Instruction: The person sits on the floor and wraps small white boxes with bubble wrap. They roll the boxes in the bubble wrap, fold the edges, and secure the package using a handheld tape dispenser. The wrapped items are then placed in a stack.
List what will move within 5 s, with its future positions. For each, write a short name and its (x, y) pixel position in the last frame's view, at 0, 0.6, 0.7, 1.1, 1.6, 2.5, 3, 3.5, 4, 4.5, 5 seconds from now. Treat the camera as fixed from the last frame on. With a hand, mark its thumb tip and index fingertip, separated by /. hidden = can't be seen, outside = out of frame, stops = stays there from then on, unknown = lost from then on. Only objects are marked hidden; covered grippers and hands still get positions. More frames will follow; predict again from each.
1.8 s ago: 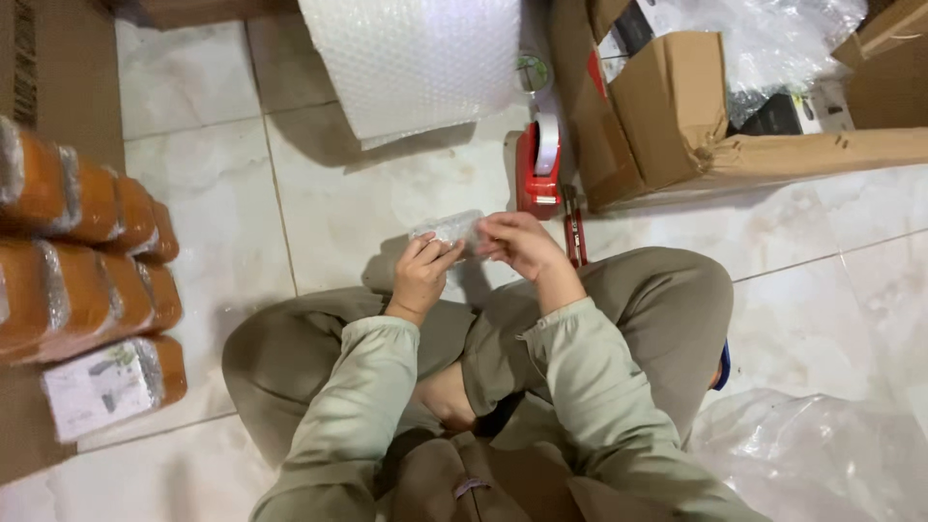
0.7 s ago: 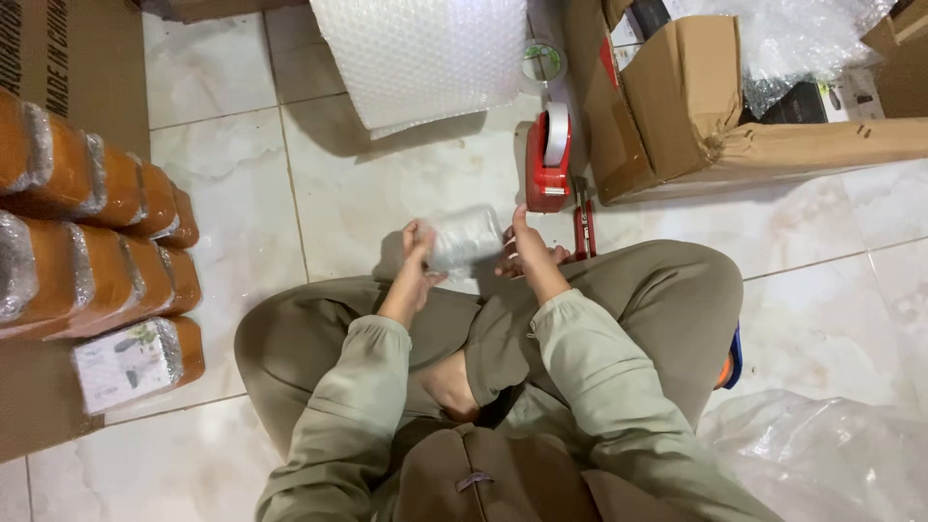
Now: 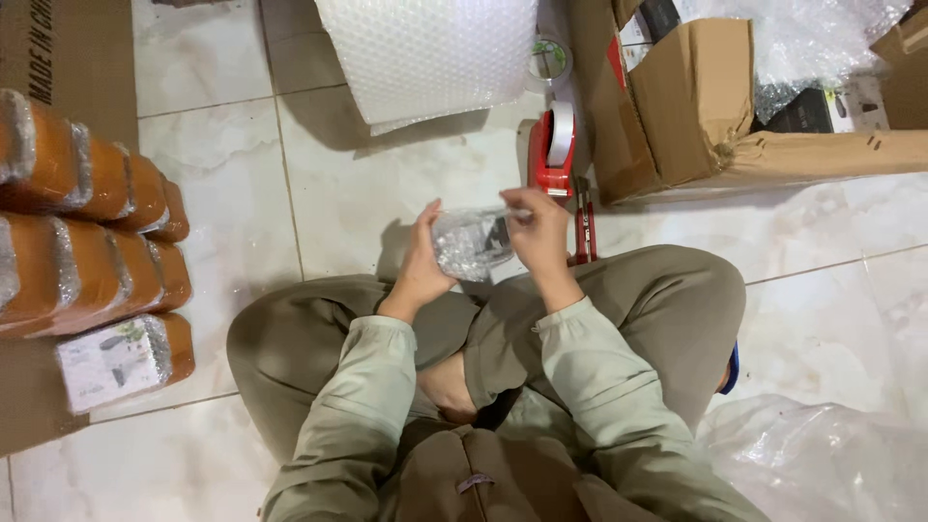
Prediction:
small white box in bubble wrap: (476, 245) (475, 238) (475, 238) (460, 209) (455, 224) (459, 236) (466, 239) (466, 235) (462, 238) (453, 236) (463, 244)
left hand: (464, 281)/(440, 202) (465, 270)/(432, 206) (465, 273)/(434, 208) (464, 242)/(412, 209) (451, 231)/(435, 206) (457, 229)/(454, 208) (459, 234)/(462, 222) (454, 248)/(472, 241) (451, 250)/(470, 243) (449, 251)/(464, 247) (456, 247)/(452, 247)
right hand: (508, 218)/(500, 192) (434, 280)/(456, 258) (433, 276)/(448, 236) (512, 248)/(514, 185) (467, 226)/(469, 189) (463, 217)/(469, 198) (474, 218)/(482, 227) (561, 180)/(562, 176) (557, 196)/(563, 200) (476, 221)/(479, 226) (465, 246)/(493, 246)

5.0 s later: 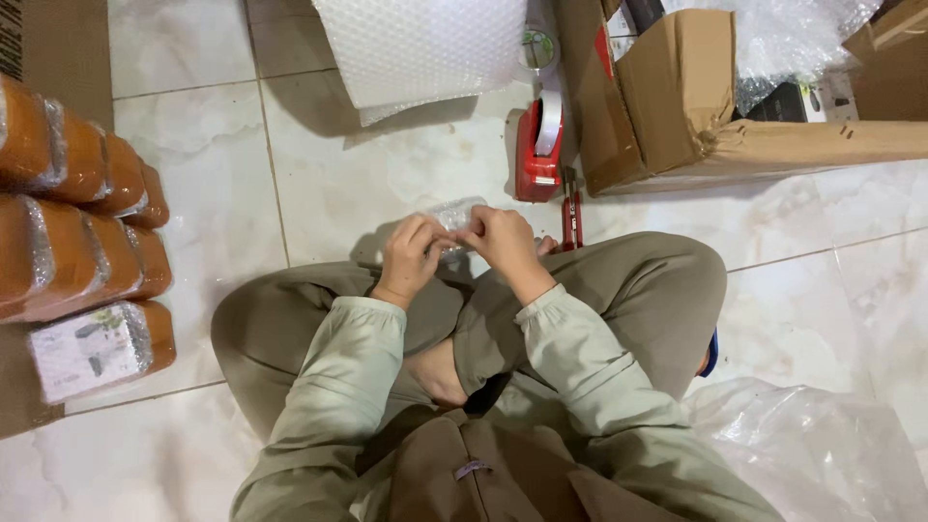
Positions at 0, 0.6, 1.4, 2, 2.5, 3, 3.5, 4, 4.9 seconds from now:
small white box in bubble wrap: (451, 232) (441, 232) (460, 249) (418, 214) (374, 207) (402, 203) (399, 201) (365, 197) (401, 205)
blue and orange handheld tape dispenser: (708, 357) (708, 357) (532, 231) (480, 209) (449, 219) (466, 204) (448, 182) (441, 205) (468, 229)
left hand: (444, 235)/(440, 234) (422, 220)/(424, 200) (444, 224)/(457, 212) (434, 255)/(439, 179) (411, 259)/(417, 184) (400, 227)/(406, 175) (407, 241)/(416, 191) (403, 248)/(420, 201) (387, 220)/(391, 162)
right hand: (453, 234)/(481, 234) (704, 312)/(738, 293) (533, 274)/(519, 213) (485, 268)/(463, 205) (461, 265)/(440, 219) (479, 262)/(456, 210) (458, 247)/(434, 187) (457, 256)/(432, 211) (473, 263)/(451, 232)

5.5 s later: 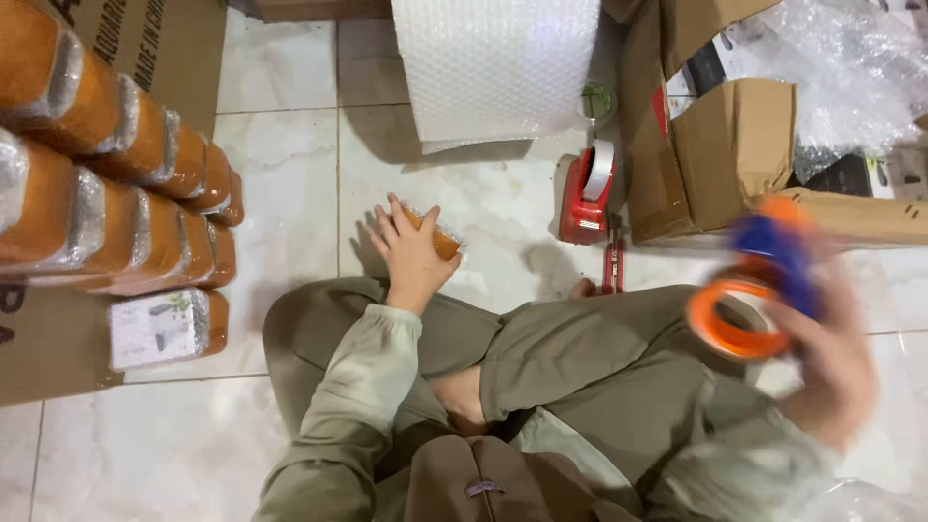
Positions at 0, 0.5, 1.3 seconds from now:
small white box in bubble wrap: (429, 238) (452, 248) (352, 352)
left hand: (463, 254)/(435, 208) (455, 269)/(423, 215) (345, 382)/(272, 371)
right hand: (762, 313)/(806, 239) (739, 387)/(746, 377) (399, 359)/(429, 291)

